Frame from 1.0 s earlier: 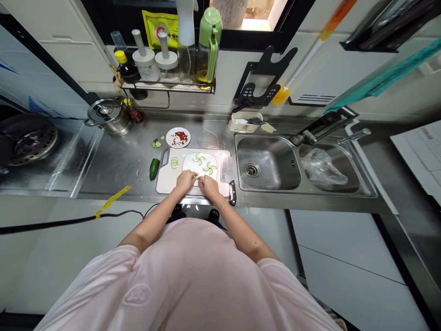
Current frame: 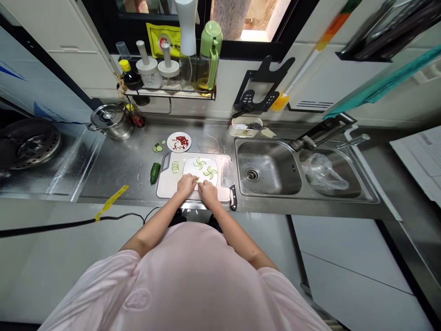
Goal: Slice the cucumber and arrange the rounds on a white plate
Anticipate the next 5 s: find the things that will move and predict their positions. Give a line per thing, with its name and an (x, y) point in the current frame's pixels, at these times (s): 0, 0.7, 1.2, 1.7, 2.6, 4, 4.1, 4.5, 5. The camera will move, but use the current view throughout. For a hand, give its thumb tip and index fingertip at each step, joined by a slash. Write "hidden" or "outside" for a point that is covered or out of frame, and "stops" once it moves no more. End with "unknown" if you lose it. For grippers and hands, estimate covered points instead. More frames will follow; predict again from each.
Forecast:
left hand: (196, 182)/(198, 179) (196, 182)/(198, 179) (196, 182)/(198, 179) (196, 182)/(198, 179) (184, 176)/(185, 174) (174, 170)/(172, 169) stops
right hand: (199, 186)/(200, 187) (199, 186)/(199, 187) (199, 186)/(199, 187) (198, 185)/(199, 187) (199, 186)/(199, 186) (213, 188)/(210, 186) stops

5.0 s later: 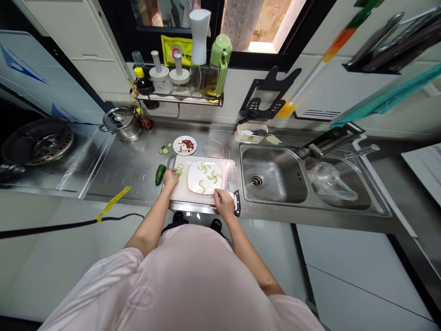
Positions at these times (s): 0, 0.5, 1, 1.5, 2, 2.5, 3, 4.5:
thin cucumber slice: (178, 170) (180, 172) (195, 166) (198, 166) (203, 166) stops
left hand: (178, 174)/(177, 171) (182, 173)/(180, 171) (195, 168)/(194, 164) (202, 171)/(198, 162) (197, 163)/(205, 170) (200, 166)/(203, 164) (203, 170)/(199, 158) (205, 172)/(197, 160)
right hand: (217, 193)/(214, 191) (215, 191)/(212, 189) (208, 172)/(207, 167) (201, 166)/(200, 167) (206, 162)/(205, 164) (206, 163)/(205, 166) (207, 165)/(208, 169) (208, 169)/(209, 173)

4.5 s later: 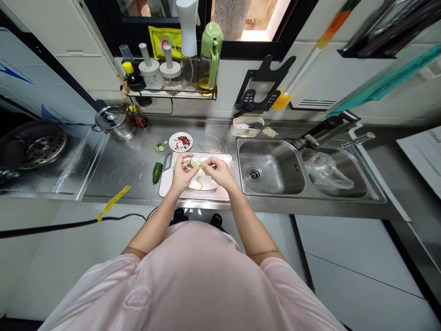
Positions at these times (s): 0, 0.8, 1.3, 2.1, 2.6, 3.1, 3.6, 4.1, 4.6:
thin cucumber slice: (200, 164) (200, 164) (201, 177) stops
left hand: (201, 168)/(192, 157) (200, 168)/(197, 161) (197, 180)/(197, 178) (197, 183)/(198, 182) (198, 183)/(199, 183) stops
right hand: (204, 165)/(204, 168) (204, 165)/(204, 168) (204, 176)/(204, 177) (203, 180)/(204, 180) (203, 180)/(204, 179) (207, 178)/(207, 177) (208, 183)/(207, 184) stops

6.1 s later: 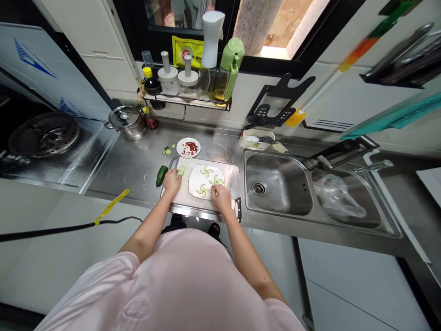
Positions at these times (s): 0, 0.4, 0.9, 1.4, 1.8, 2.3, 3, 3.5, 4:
thin cucumber slice: (180, 173) (181, 172) (194, 172) (198, 171) stops
left hand: (180, 175)/(178, 171) (181, 174)/(180, 172) (193, 172)/(191, 170) (200, 173)/(199, 171) (194, 170)/(193, 170) (196, 168)/(199, 170) (199, 170)/(194, 161) (200, 170)/(197, 162) (198, 171)/(197, 166)
right hand: (213, 189)/(211, 189) (211, 190)/(209, 190) (204, 177)/(203, 174) (201, 172)/(199, 172) (204, 170)/(201, 171) (202, 171)/(198, 171) (202, 172)/(199, 173) stops

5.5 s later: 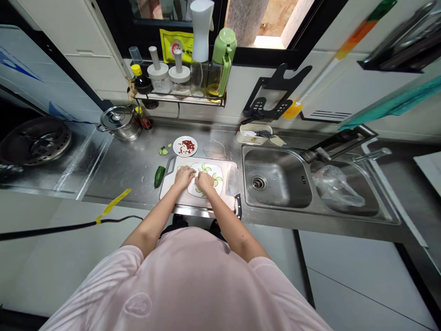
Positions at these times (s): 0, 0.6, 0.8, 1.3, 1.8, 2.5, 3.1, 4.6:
left hand: (194, 175)/(196, 173) (194, 175)/(196, 173) (194, 176)/(196, 173) (194, 176)/(196, 173) (195, 175)/(195, 173) (188, 172)/(189, 168) (182, 172)/(181, 168) (178, 169)/(179, 166)
right hand: (198, 177)/(198, 177) (197, 179)/(198, 178) (197, 178)/(198, 178) (197, 179)/(197, 177) (197, 179)/(197, 177) (200, 179)/(200, 177) (218, 183)/(215, 182) (219, 186)/(216, 186)

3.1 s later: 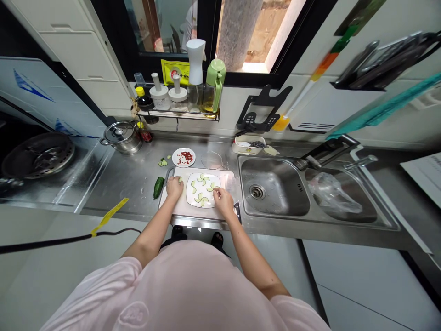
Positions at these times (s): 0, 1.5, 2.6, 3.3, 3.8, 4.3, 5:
thin cucumber slice: (181, 180) (179, 179) (192, 170) (193, 174) (193, 172) (191, 170) (189, 170)
left hand: (181, 182)/(180, 179) (176, 179)/(177, 177) (193, 176)/(190, 170) (189, 169)/(200, 180) (191, 172)/(191, 172) (193, 173)/(186, 169) (192, 172)/(185, 166)
right hand: (216, 192)/(214, 192) (217, 195)/(214, 195) (194, 172)/(193, 174) stops

